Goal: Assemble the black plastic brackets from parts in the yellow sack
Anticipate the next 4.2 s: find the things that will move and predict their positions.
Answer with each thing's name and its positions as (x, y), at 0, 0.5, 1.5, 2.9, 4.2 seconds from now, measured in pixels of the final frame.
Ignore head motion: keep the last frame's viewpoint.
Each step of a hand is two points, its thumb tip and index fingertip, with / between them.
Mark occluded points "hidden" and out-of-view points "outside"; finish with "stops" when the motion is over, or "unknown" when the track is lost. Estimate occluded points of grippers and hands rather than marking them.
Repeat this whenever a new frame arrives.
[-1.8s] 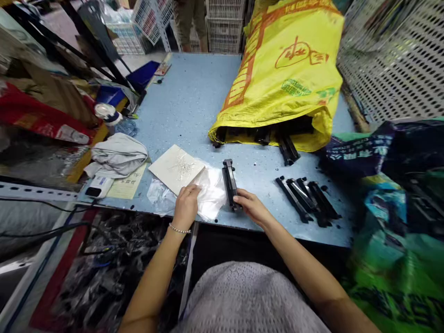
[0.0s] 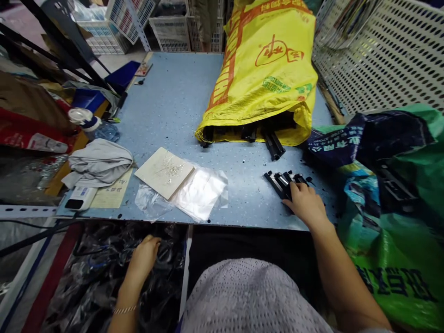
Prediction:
black plastic bracket pair: (281, 188) (249, 184) (223, 177) hidden hidden
black plastic bracket pair: (302, 182) (302, 182) (302, 182) (289, 187) (193, 195)
left hand: (158, 244)/(164, 244) (226, 188)/(223, 189) (193, 192)/(199, 187) (192, 239)/(191, 247) (205, 219)/(214, 199)
right hand: (284, 197)/(290, 183) (254, 196)/(251, 188) (231, 185)/(225, 188) (287, 201)/(288, 195) (210, 207)/(205, 197)

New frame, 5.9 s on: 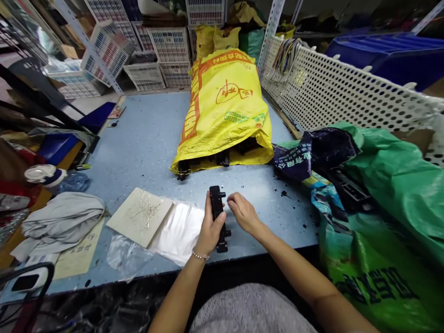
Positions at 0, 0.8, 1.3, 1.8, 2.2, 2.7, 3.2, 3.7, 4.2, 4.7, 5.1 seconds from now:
black plastic bracket: (218, 217) (230, 219) (239, 219) stops
black plastic bracket: hidden hidden (218, 200) (207, 209) (223, 220) (245, 217) stops
black plastic bracket: hidden hidden hidden hidden hidden (213, 172) (200, 198) (199, 210) (224, 225) (236, 222) (236, 222)
black plastic bracket: hidden hidden hidden hidden hidden hidden (194, 174) (194, 174) (190, 180) (202, 221) (197, 215)
left hand: (222, 212)/(209, 192) (225, 215)/(220, 206) (212, 194)/(219, 187) (207, 198)/(213, 194) (221, 209)/(217, 200) (214, 200)/(213, 192) (202, 189)/(200, 181) (197, 197)/(197, 191) (222, 214)/(213, 207) (210, 208)/(210, 202) (199, 204)/(203, 202)
right hand: (226, 204)/(225, 210) (223, 162)/(228, 162) (237, 203)/(235, 219) (219, 223)/(220, 222) (220, 165)/(222, 166) (225, 178)/(232, 180) (217, 196)/(215, 202) (212, 222)/(217, 224) (203, 174)/(200, 172) (207, 203)/(209, 197) (214, 225)/(220, 232)

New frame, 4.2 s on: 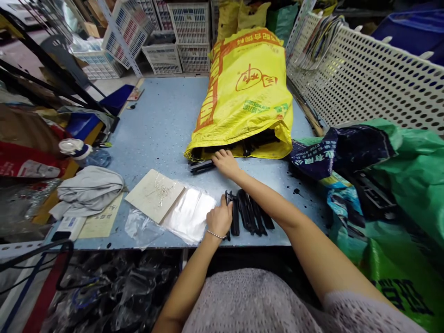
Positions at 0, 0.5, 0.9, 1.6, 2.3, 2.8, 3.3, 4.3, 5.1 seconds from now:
black plastic bracket: (264, 214) (264, 214) (264, 214) (264, 214) (264, 214) (268, 203) (280, 208) stops
black plastic bracket: (232, 214) (245, 210) stops
black plastic bracket: (203, 166) (216, 205) (212, 199) (239, 212) (239, 212) (239, 212) (239, 212) (239, 212) (223, 218)
black plastic bracket: hidden hidden hidden (239, 172) (211, 200) (222, 216) (230, 210) (197, 229) hidden
left hand: (231, 202)/(223, 196) (222, 195)/(221, 190) (210, 190)/(214, 189) (226, 193)/(219, 179) (214, 191)/(211, 184) (219, 204)/(217, 198) (216, 217)/(214, 208) (182, 227)/(185, 208) (109, 288)/(109, 294)
right hand: (215, 163)/(212, 160) (218, 190)/(221, 185) (223, 211)/(227, 219) (245, 186)/(245, 175) (224, 211)/(228, 218) (272, 209)/(271, 193) (234, 228)/(232, 213) (204, 230)/(203, 238) (234, 230)/(236, 211)

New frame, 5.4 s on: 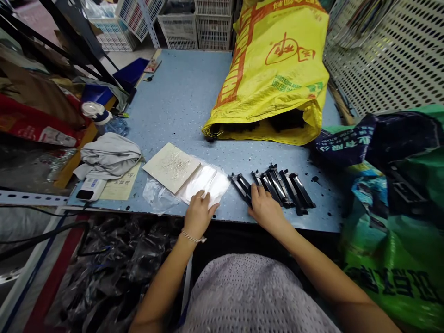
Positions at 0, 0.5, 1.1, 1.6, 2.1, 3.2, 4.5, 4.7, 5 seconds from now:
black plastic bracket: (279, 185) (279, 185) (279, 185) (279, 185) (279, 185) (279, 185) (271, 193) (257, 183) (226, 182)
black plastic bracket: (263, 182) (263, 182) (263, 182) (263, 182) (256, 185) (223, 201) hidden hidden hidden
black plastic bracket: (242, 189) (220, 181) (219, 205) (185, 221) hidden hidden hidden hidden hidden
clear plastic bag: (207, 186) (210, 189) (206, 189) (178, 220) hidden hidden hidden hidden hidden
left hand: (211, 203)/(211, 201) (208, 192)/(208, 191) (195, 200)/(191, 181) (185, 257)/(196, 241) (179, 217)/(179, 218) (208, 201)/(216, 185) (221, 194)/(223, 194) (213, 188)/(212, 190) (214, 193)/(215, 192)
right hand: (252, 205)/(251, 186) (229, 193)/(224, 194) (227, 210)/(220, 196) (228, 227)/(220, 207) (262, 201)/(262, 182) (234, 203)/(223, 197) (273, 182)/(264, 184) (267, 185)/(261, 183) (233, 191)/(226, 193)

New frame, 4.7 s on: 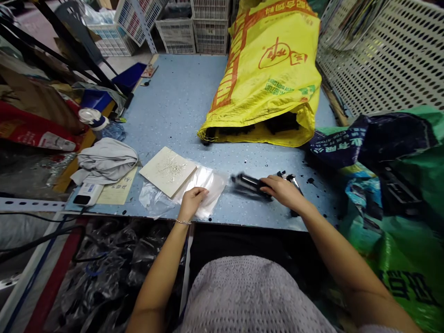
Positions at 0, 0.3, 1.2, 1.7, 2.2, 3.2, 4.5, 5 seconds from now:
black plastic bracket: (293, 183) (293, 183) (293, 183) (292, 191) (250, 183) (192, 202) hidden hidden
black plastic bracket: (251, 186) (220, 185) (187, 207) hidden hidden hidden hidden hidden
clear plastic bag: (207, 190) (211, 190) (186, 207) hidden hidden hidden hidden hidden
clear plastic bag: hidden hidden (213, 190) (213, 190) (213, 189) (199, 197) hidden hidden
yellow woven sack: (267, 76) (267, 76) (267, 76) (267, 76) (267, 76) (267, 76) (267, 76) (269, 63)
left hand: (208, 191)/(207, 193) (209, 196)/(210, 196) (195, 242)/(202, 226) (148, 248)/(145, 253) (219, 190)/(218, 193) (210, 234)/(224, 219) (223, 174)/(228, 164) (238, 100)/(225, 94)
right hand: (262, 188)/(256, 185) (227, 194)/(221, 196) (229, 214)/(221, 206) (294, 199)/(296, 199) (247, 196)/(240, 194) (216, 216)/(216, 214) (257, 158)/(253, 153) (269, 96)/(278, 93)

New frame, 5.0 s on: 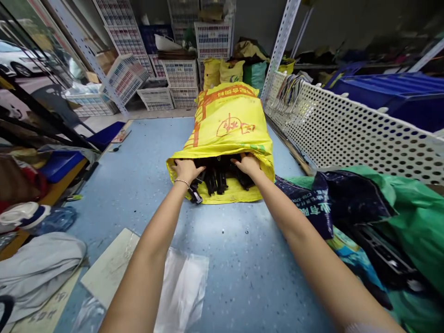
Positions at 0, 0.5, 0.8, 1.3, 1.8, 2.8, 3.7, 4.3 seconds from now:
black plastic bracket: hidden hidden hidden (229, 217) (216, 308) (251, 301) (243, 288) (250, 326)
black plastic bracket: hidden hidden hidden (286, 277) (286, 277) (286, 277) (276, 242) (233, 307)
black plastic bracket: hidden hidden (220, 219) (221, 230) stops
yellow woven sack: (225, 137) (229, 145) stops
left hand: (205, 167)/(191, 161) (219, 220)/(217, 207) (223, 253)/(231, 237) (217, 262)/(223, 246) (222, 297)/(227, 291) outside/(251, 301) (250, 302)/(233, 261) (237, 297)/(228, 266)
right hand: (233, 160)/(241, 154) (233, 191)/(239, 184) (245, 215)/(245, 202) (245, 222)/(237, 219) (251, 308)/(240, 286) (262, 326)/outside (280, 245)/(281, 237) (243, 273)/(242, 277)

